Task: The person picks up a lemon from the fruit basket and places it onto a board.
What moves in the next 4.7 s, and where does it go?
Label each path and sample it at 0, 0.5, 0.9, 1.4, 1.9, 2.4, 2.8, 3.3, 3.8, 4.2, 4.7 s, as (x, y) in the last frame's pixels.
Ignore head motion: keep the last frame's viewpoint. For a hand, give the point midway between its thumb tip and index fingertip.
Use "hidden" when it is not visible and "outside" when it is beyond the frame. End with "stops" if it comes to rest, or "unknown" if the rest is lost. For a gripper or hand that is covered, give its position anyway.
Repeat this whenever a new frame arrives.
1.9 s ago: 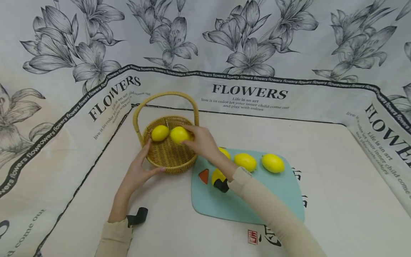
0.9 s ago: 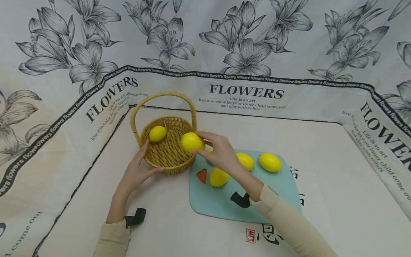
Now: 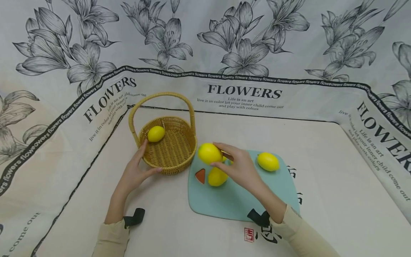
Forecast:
yellow lemon: (210, 153) (220, 160) (229, 167) (240, 173) (248, 179) (244, 181) (243, 183) stops
right hand: (218, 154) (229, 161) (237, 169) (249, 174) (257, 179) (252, 181) (251, 182) (251, 181) (251, 181) (251, 180) (244, 174)

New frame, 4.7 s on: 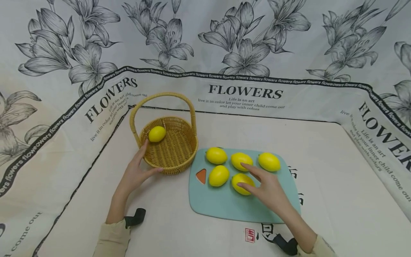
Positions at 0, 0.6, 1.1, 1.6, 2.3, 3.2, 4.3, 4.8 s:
right hand: (245, 174) (232, 165) (220, 156) (206, 149) (187, 141) (167, 131) (157, 120) (161, 125)

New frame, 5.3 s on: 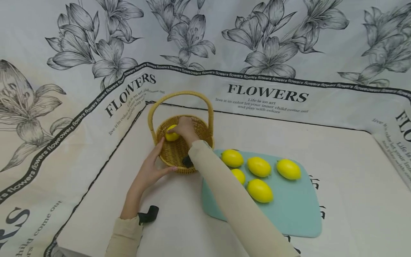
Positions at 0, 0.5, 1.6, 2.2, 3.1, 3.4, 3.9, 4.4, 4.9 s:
yellow lemon: (172, 133) (174, 132) (174, 131) (177, 131) (185, 133) (193, 137) (206, 142) (217, 150) (235, 160)
right hand: (178, 130) (178, 131) (178, 129) (181, 128) (186, 130) (193, 132) (205, 138) (216, 145) (235, 156)

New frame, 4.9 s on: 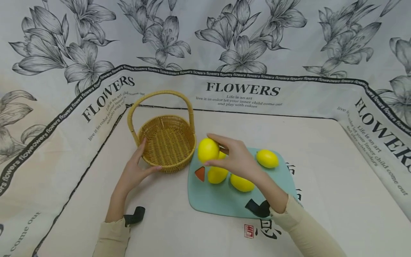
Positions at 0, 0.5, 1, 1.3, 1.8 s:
yellow lemon: (208, 151) (235, 161) (257, 170) (268, 177) (268, 183)
right hand: (212, 149) (239, 158) (261, 167) (272, 174) (273, 180)

